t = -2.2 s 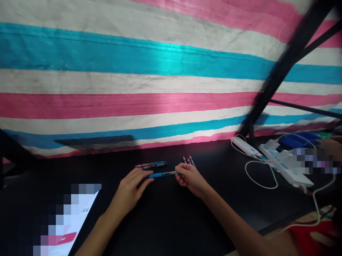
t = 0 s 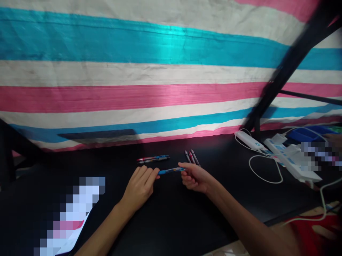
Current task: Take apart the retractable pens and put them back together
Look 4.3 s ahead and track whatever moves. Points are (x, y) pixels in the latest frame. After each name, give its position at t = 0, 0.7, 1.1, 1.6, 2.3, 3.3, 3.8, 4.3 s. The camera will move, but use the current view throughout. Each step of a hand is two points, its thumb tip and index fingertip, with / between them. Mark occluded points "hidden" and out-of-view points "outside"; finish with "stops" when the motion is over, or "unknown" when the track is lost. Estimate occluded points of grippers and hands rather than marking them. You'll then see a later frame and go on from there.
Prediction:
blue retractable pen: (171, 171) (168, 171) (169, 167) (167, 167) (166, 167) (170, 168) (170, 167) (176, 160)
left hand: (156, 175)/(161, 172) (152, 173)/(157, 175) (153, 172)/(157, 171) (152, 171)/(156, 166) (150, 169)/(152, 167) (152, 169)/(154, 168) (152, 169)/(155, 168) (150, 167)/(151, 165)
right hand: (179, 164)/(185, 174) (176, 165)/(180, 176) (175, 169)/(173, 166) (177, 167)/(175, 165) (178, 162)/(175, 161) (175, 168)/(176, 161) (177, 168)/(178, 163) (183, 161)/(185, 156)

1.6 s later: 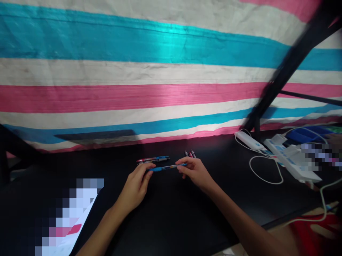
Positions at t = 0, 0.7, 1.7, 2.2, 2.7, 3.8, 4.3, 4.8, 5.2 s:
blue retractable pen: (167, 168) (166, 168) (170, 169) (170, 167) (177, 161) (176, 161) (174, 164) (167, 169) (168, 169)
left hand: (152, 172)/(156, 166) (150, 170)/(152, 168) (152, 170)/(154, 169) (152, 170)/(155, 168) (150, 168)/(151, 166) (146, 167)/(148, 165) (151, 169)/(153, 168) stops
right hand: (177, 168)/(176, 165) (179, 162)/(176, 162) (176, 169)/(176, 161) (178, 169)/(178, 164) (184, 162)/(185, 157) (185, 161)/(188, 152) (180, 165)/(182, 158) (175, 169)/(177, 169) (174, 171)/(176, 168)

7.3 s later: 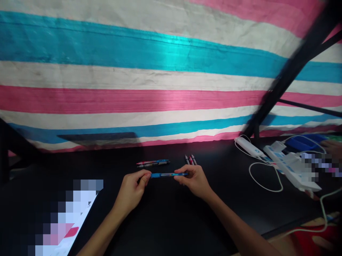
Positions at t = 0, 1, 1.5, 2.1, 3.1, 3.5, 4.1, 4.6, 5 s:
blue retractable pen: (168, 175) (172, 169) (175, 171) (190, 171) (190, 167) (189, 164) (201, 166) stops
gray retractable pen: (153, 164) (153, 164) (153, 164) (153, 164) (153, 164) (153, 164) (151, 167) (161, 166) (163, 168)
left hand: (151, 173)/(152, 179) (161, 180)/(162, 178) (163, 183)/(166, 177) (159, 179)/(161, 176) (159, 180)/(161, 181) (158, 179)/(160, 180) (149, 174)/(150, 167) (153, 172)/(155, 170) (166, 185)/(168, 184)
right hand: (174, 177)/(175, 174) (182, 162)/(178, 162) (186, 158)/(183, 159) (192, 145)/(196, 153) (188, 144)/(192, 151) (190, 141)/(191, 150) (198, 158)/(200, 154) (191, 154)/(190, 154) (170, 180)/(167, 160)

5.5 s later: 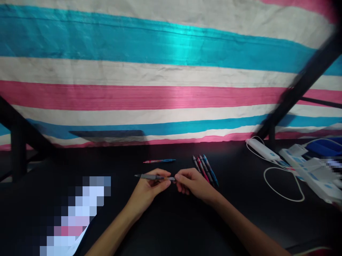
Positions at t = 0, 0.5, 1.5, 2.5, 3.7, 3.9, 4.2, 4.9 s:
gray retractable pen: (156, 177) (170, 167) (171, 171) (173, 172) (177, 171) (177, 170) (178, 166) (179, 166)
left hand: (170, 181)/(169, 175) (158, 170)/(158, 165) (154, 174)/(156, 181) (155, 173)/(156, 180) (156, 173)/(156, 181) (155, 172)/(154, 180) (150, 169)/(150, 176) (151, 169)/(151, 176)
right hand: (175, 176)/(178, 188) (187, 163)/(186, 168) (185, 169)/(183, 169) (184, 169)/(182, 169) (185, 174)/(185, 167) (185, 174)/(186, 167) (193, 167)/(193, 160) (193, 168)/(193, 159)

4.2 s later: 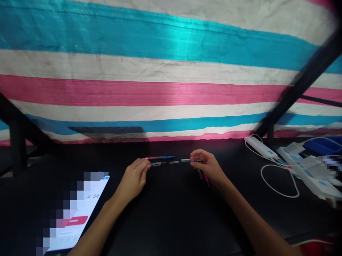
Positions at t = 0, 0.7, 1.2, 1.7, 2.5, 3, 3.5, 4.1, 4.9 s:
gray retractable pen: (177, 162) (178, 162) (177, 166) (176, 172) (175, 168) (175, 169) (176, 168) (176, 169) (198, 173)
left hand: (150, 165)/(150, 172) (150, 165)/(151, 171) (153, 168)/(154, 174) (160, 173)/(163, 174) (158, 171)/(160, 170) (158, 171)/(160, 170) (161, 174)/(162, 170) (160, 172)/(163, 171) (180, 198)/(182, 189)
right hand: (192, 163)/(192, 156) (192, 164)/(192, 156) (188, 168)/(188, 158) (184, 163)/(182, 164) (182, 171)/(182, 165) (184, 165)/(186, 173) (184, 166)/(185, 172) (182, 172)/(181, 168) (196, 152)/(191, 156)

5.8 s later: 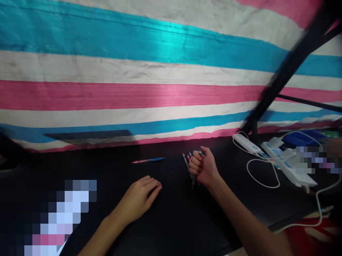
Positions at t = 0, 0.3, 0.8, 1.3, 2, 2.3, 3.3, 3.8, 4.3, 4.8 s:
gray retractable pen: (196, 173) (195, 174) (196, 174) (196, 174) (181, 170) (180, 161) stops
pink pen with blue grip: (149, 161) (149, 161) (149, 161) (149, 161) (150, 160) (149, 164) (161, 175) (164, 175) stops
left hand: (160, 188)/(163, 189) (160, 188)/(164, 189) (160, 188)/(163, 190) (160, 187)/(162, 190) (144, 171)/(146, 160) (140, 172)/(146, 168) (168, 189)/(166, 189) (151, 176)/(154, 164) (150, 177)/(153, 174) (149, 179)/(153, 174)
right hand: (199, 148)/(203, 160) (199, 149)/(203, 160) (198, 148)/(202, 160) (199, 149)/(202, 160) (177, 166)/(178, 152) (176, 165)/(178, 151) (163, 180)/(160, 182) (171, 172)/(169, 181) (173, 170)/(173, 183) (174, 169)/(178, 182)

